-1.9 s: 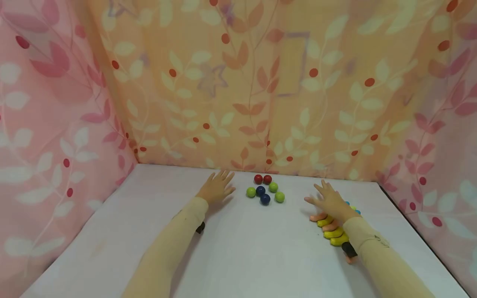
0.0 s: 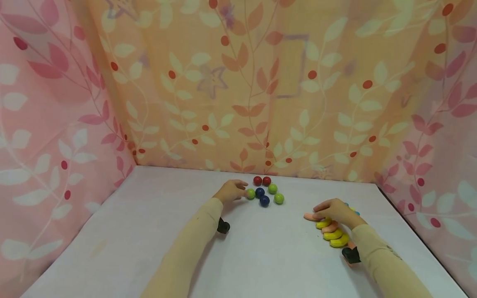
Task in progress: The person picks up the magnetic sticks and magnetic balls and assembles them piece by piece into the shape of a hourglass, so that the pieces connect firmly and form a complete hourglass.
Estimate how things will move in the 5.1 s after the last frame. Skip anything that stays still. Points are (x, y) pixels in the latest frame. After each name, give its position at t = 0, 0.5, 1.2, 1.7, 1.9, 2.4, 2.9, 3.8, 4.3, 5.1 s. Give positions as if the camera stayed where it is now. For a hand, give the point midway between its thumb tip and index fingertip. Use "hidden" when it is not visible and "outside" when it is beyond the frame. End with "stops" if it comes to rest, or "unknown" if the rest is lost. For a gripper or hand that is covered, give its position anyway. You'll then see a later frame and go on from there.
green magnetic ball: (250, 194) (250, 194) (243, 202) (242, 207) (243, 212) (243, 216) (246, 218) stops
pink curved magnetic stick: (311, 217) (308, 217) (286, 216) (274, 221) (269, 224) (262, 228) stops
left hand: (248, 192) (250, 194) (241, 202) (241, 207) (242, 211) (241, 215) (244, 217) stops
right hand: (314, 216) (308, 218) (285, 217) (274, 224) (267, 226) (260, 229) stops

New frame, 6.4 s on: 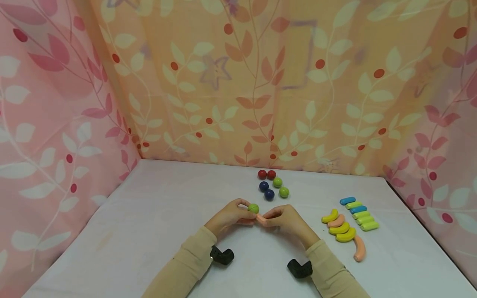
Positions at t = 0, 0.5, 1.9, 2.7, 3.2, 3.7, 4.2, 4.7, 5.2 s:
pink curved magnetic stick: (262, 221) (261, 222) (259, 224) (254, 224) stops
right hand: (262, 222) (262, 223) (261, 226) (313, 203) (338, 205) (339, 206) (335, 209) (328, 210) (325, 210)

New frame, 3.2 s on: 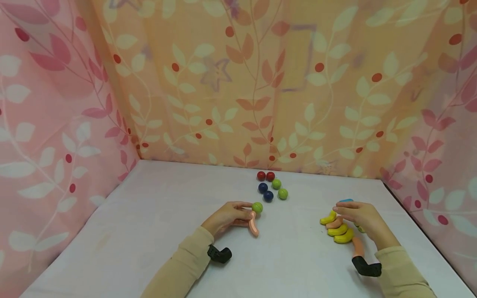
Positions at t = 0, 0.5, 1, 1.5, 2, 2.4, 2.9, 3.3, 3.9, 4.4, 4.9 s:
yellow curved magnetic stick: (329, 219) (329, 219) (328, 219) (323, 217) (321, 217) (320, 216) (310, 214) (297, 214) (281, 211) (275, 209) (273, 209)
right hand: (336, 207) (337, 207) (333, 210) (326, 212) (323, 212) (319, 211) (306, 209) (291, 207) (274, 206) (269, 207) (268, 206)

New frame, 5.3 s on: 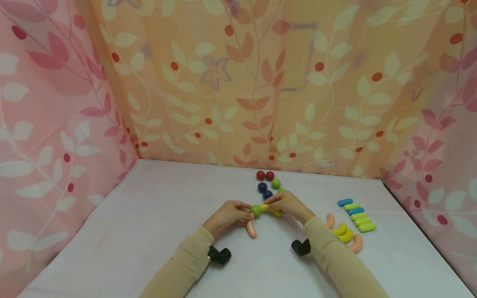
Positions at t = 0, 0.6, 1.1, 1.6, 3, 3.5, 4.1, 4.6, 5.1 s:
green magnetic ball: (256, 211) (252, 214) (250, 218) (247, 222) (246, 224) (245, 224) (246, 224) (246, 224) (248, 227)
pink curved magnetic stick: (250, 228) (248, 231) (252, 235) (253, 240) (253, 241) (253, 241) (256, 240) (256, 241) (260, 242)
yellow curved magnetic stick: (271, 209) (267, 209) (262, 210) (258, 211) stops
green magnetic ball: (282, 190) (282, 190) (282, 190) (282, 190) (282, 193) (281, 197) (273, 208) (269, 210) (267, 209)
right hand: (265, 207) (266, 211) (268, 211) (263, 210) (284, 189) (281, 196) (273, 208) (269, 209) (267, 209)

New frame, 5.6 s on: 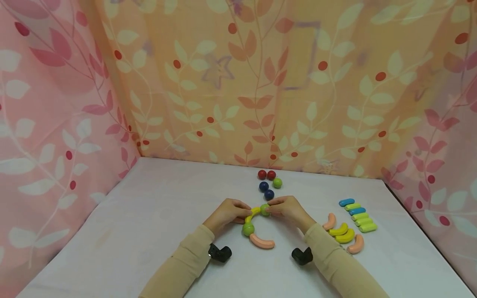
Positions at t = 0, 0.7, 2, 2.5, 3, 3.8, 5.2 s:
green magnetic ball: (248, 229) (248, 229) (248, 229) (248, 229) (248, 229) (247, 228) (250, 241)
yellow curved magnetic stick: (253, 214) (253, 213) (252, 214) (252, 214) (252, 213) (252, 213) (244, 228)
green magnetic ball: (265, 210) (265, 210) (265, 209) (265, 210) (265, 210) (265, 209) (254, 214)
pink curved magnetic stick: (331, 222) (331, 222) (330, 221) (322, 220) (314, 219) (283, 215) (268, 210)
right hand: (266, 208) (299, 201) (333, 213) unknown

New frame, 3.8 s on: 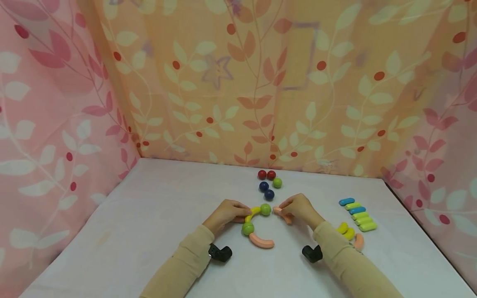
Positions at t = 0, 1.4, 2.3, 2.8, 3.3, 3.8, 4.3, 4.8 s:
green magnetic ball: (247, 228) (250, 241) (260, 250) (260, 255) (261, 255) (263, 252) stops
pink curved magnetic stick: (261, 242) (268, 247) (277, 249) (276, 250) (276, 249) (278, 245) stops
yellow curved magnetic stick: (252, 213) (244, 228) (247, 236) (245, 242) stops
green magnetic ball: (265, 209) (254, 214) (251, 222) (246, 225) (244, 225) (245, 223) (244, 224) (245, 227)
pink curved magnetic stick: (283, 214) (268, 210) (261, 212) (254, 214) stops
dark blue magnetic ball: (269, 195) (269, 195) (269, 194) (268, 195) (270, 204) (267, 209) stops
right hand: (280, 213) (273, 212) (271, 197) (267, 195) (268, 205) (266, 210) (282, 224) (282, 238)

